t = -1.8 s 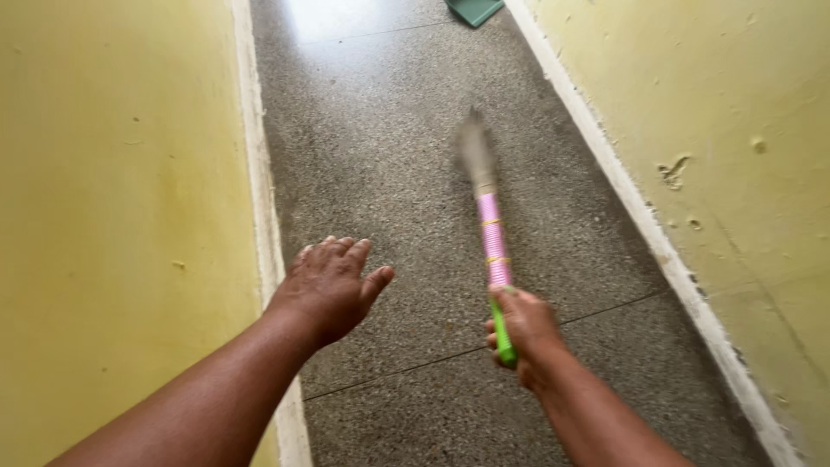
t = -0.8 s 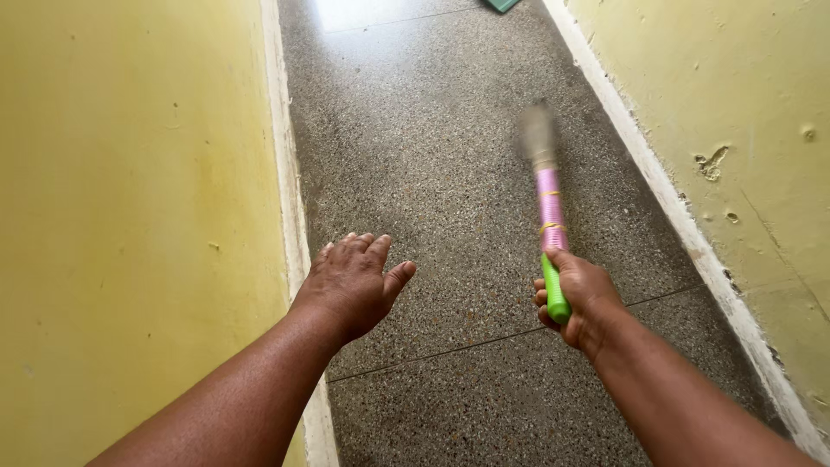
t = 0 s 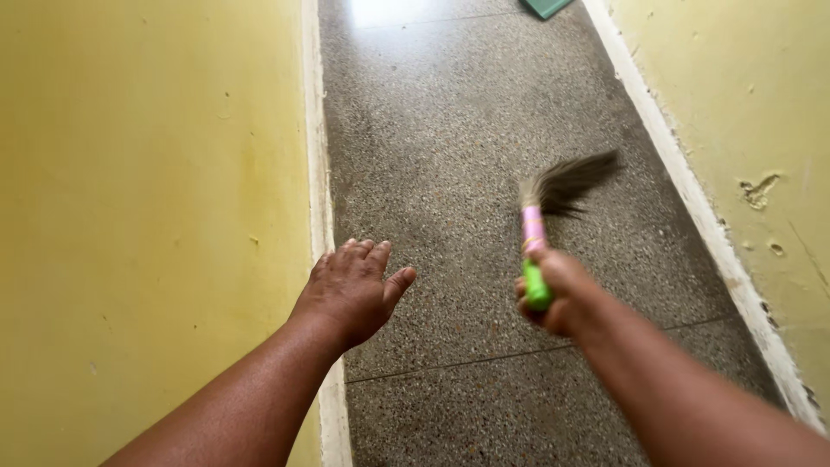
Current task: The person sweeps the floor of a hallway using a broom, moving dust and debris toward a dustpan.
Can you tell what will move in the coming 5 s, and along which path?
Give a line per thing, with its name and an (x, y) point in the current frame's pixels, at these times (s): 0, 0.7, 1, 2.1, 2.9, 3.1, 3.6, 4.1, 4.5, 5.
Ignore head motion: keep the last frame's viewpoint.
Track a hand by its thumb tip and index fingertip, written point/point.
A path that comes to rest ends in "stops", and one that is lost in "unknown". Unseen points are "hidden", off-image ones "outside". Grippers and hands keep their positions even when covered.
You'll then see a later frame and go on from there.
grass broom with pink and green handle: (532, 221) (533, 240) (481, 199) (601, 158) (578, 142) (580, 148) (486, 118) (527, 103) (456, 103) (445, 92)
left hand: (409, 271)/(383, 241) (395, 266)/(369, 240) (399, 258)/(371, 231) (459, 196)/(429, 174) (448, 176)/(424, 158) (425, 174)/(403, 156) (389, 170)/(370, 154) (374, 160)/(357, 148) (366, 150)/(347, 138) (389, 154)/(366, 144)
right hand: (535, 250)/(528, 267) (513, 287)/(512, 303) (490, 255)/(491, 271) (573, 221)/(577, 230) (576, 208)/(581, 212) (549, 195)/(549, 210) (507, 153)/(512, 173) (515, 136)/(516, 156) (483, 133)/(489, 153) (501, 144)/(509, 139)

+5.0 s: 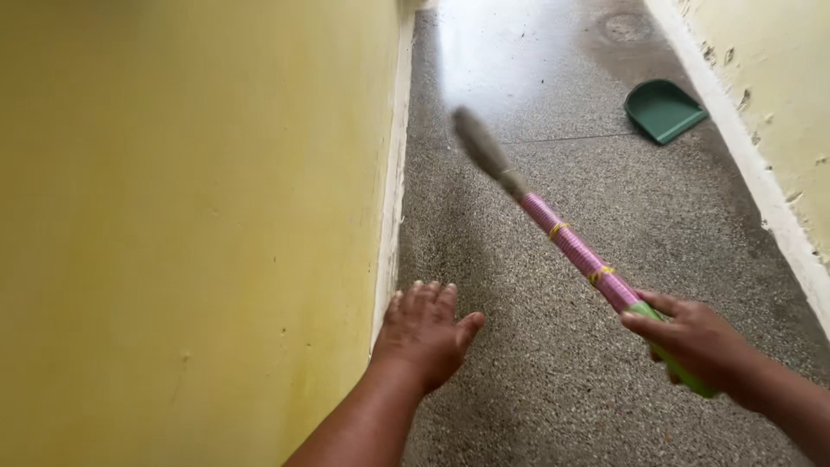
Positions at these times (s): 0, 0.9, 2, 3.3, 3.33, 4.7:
grass broom with pink and green handle: (550, 222) (639, 243) (618, 256) (581, 198) (584, 195) (568, 121)
left hand: (473, 313)/(443, 280) (500, 312)/(472, 284) (453, 292)/(419, 268) (454, 226)/(426, 203) (453, 225)/(425, 201) (479, 155)/(449, 144)
right hand: (623, 313)/(628, 296) (700, 315)/(708, 308) (704, 333)/(703, 317) (653, 264)/(656, 251) (652, 262)/(655, 250) (631, 175)/(634, 165)

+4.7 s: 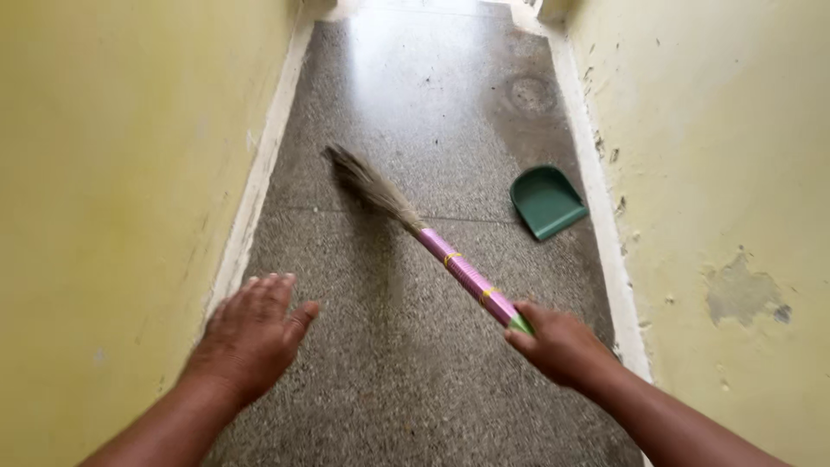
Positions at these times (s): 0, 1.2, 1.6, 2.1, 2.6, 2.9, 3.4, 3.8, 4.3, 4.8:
grass broom with pink and green handle: (440, 248) (437, 192) (363, 186) (410, 189) (354, 156) (345, 180) (414, 161) (418, 155) (442, 203) (451, 172)
left hand: (310, 309)/(283, 276) (329, 212)/(308, 197) (309, 203)/(287, 190) (293, 184)/(277, 174) (295, 178)/(275, 169) (298, 172)/(276, 166) (306, 160)/(283, 152) (319, 166)/(299, 154) (315, 182)/(301, 168) (322, 205)/(301, 190)
right hand: (502, 330)/(509, 309) (484, 255)/(492, 253) (435, 257)/(441, 247) (462, 245)/(476, 244) (404, 225)/(418, 221) (406, 230)/(412, 233) (445, 210)/(455, 209) (454, 227)/(472, 220) (493, 269)/(502, 261) (499, 243)/(507, 237)

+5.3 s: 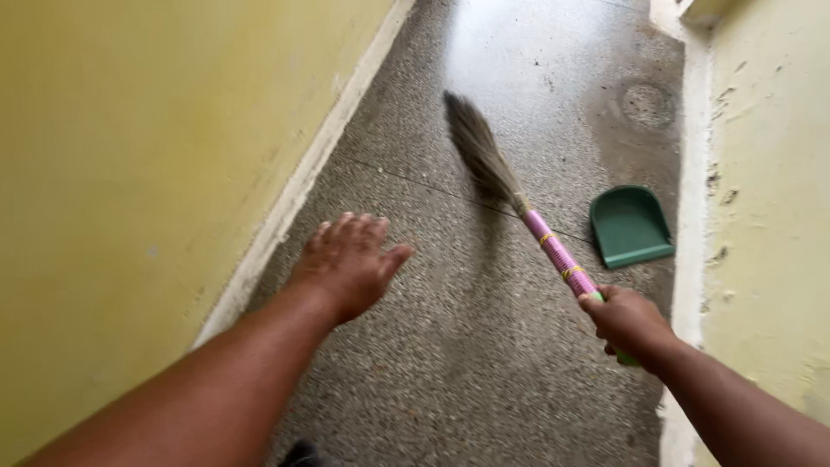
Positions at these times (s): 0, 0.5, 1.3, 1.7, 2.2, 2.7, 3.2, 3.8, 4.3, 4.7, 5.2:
grass broom with pink and green handle: (539, 230) (569, 213) (459, 263) (484, 223) (442, 258) (514, 208) (434, 165) (479, 171) (521, 123) (491, 156) (508, 165)
left hand: (401, 247)/(380, 218) (378, 280)/(355, 244) (319, 337)/(305, 299) (311, 322)/(295, 285) (345, 297)/(326, 264) (355, 254)/(337, 223) (347, 210)/(338, 178) (345, 186)/(336, 160) (409, 150)/(399, 125) (427, 147)/(422, 118) (394, 163)/(395, 136)
right hand: (583, 303)/(594, 295) (610, 299)/(622, 291) (524, 342)/(532, 319) (528, 312)/(540, 293) (498, 339)/(503, 321) (557, 281)/(571, 268) (468, 244)/(489, 228) (517, 247)/(533, 235) (550, 197)/(564, 187) (522, 220)/(532, 207) (520, 239)/(540, 230)

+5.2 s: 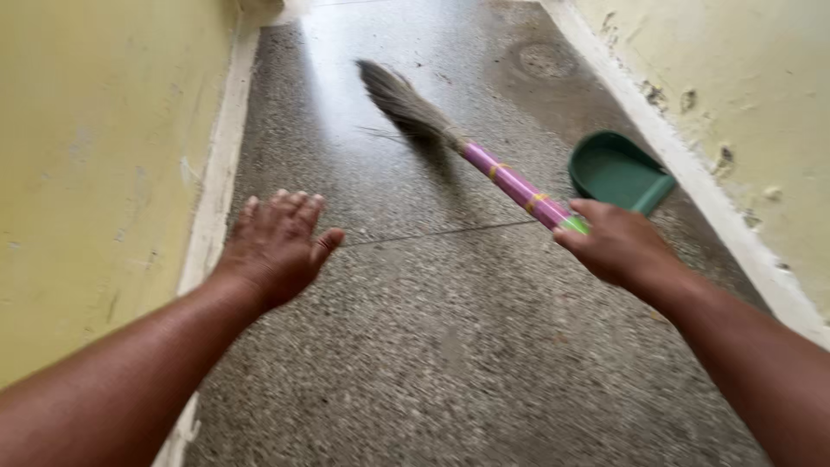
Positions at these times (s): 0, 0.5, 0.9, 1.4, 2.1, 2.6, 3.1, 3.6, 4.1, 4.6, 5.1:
grass broom with pink and green handle: (484, 162) (384, 179) (401, 203) (411, 142) (384, 167) (474, 164) (414, 138) (471, 158) (484, 152) (414, 199) (545, 176)
left hand: (339, 239)/(318, 204) (311, 240)/(296, 203) (296, 239)/(281, 202) (274, 226)/(254, 191) (299, 218)/(279, 187) (329, 205)/(309, 176) (315, 220)/(294, 188) (312, 224)/(290, 194) (325, 225)/(302, 197) (349, 223)/(329, 194) (360, 218)/(339, 190)
right hand: (562, 242)/(572, 218) (488, 275)/(493, 242) (494, 284)/(496, 258) (482, 232)/(496, 211) (436, 236)/(438, 219) (525, 239)/(531, 253) (477, 220)/(489, 241) (523, 223)/(537, 243) (533, 235)/(544, 259) (500, 278)/(511, 286) (591, 261)/(605, 280)

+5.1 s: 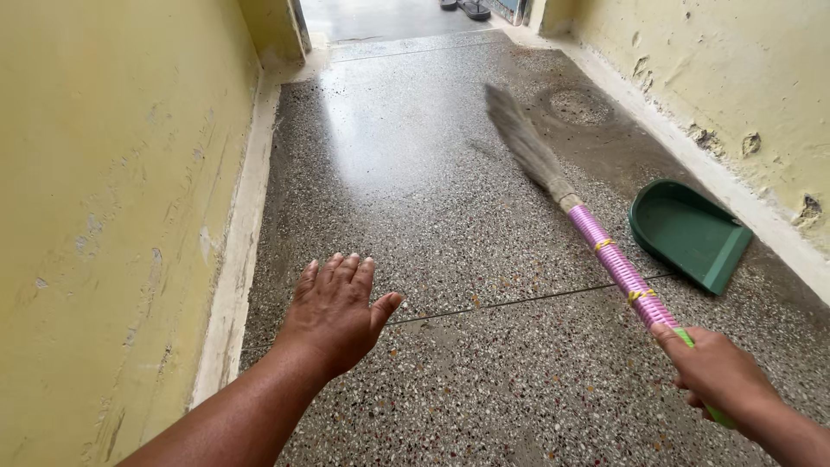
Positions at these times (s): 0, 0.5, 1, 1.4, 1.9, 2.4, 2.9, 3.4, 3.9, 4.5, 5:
grass broom with pink and green handle: (591, 232) (546, 212) (515, 274) (612, 260) (596, 237) (485, 280) (604, 238) (512, 221) (468, 267) (604, 245) (557, 275)
left hand: (394, 296)/(365, 259) (419, 298)/(394, 260) (443, 308)/(420, 267) (436, 310)/(409, 266) (429, 317)/(404, 271) (426, 320)/(400, 275) (411, 314)/(386, 271) (412, 313)/(389, 270) (406, 312)/(381, 268) (421, 316)/(395, 271) (449, 327)/(425, 283)
right hand: (658, 333)/(673, 354) (639, 345)/(630, 330) (629, 392)/(639, 373) (709, 382)/(725, 398) (688, 360)/(694, 383) (601, 373)/(611, 346) (681, 330)/(696, 350) (618, 325)/(626, 319) (572, 353)/(579, 328) (679, 342)/(692, 364) (731, 415)/(736, 395)

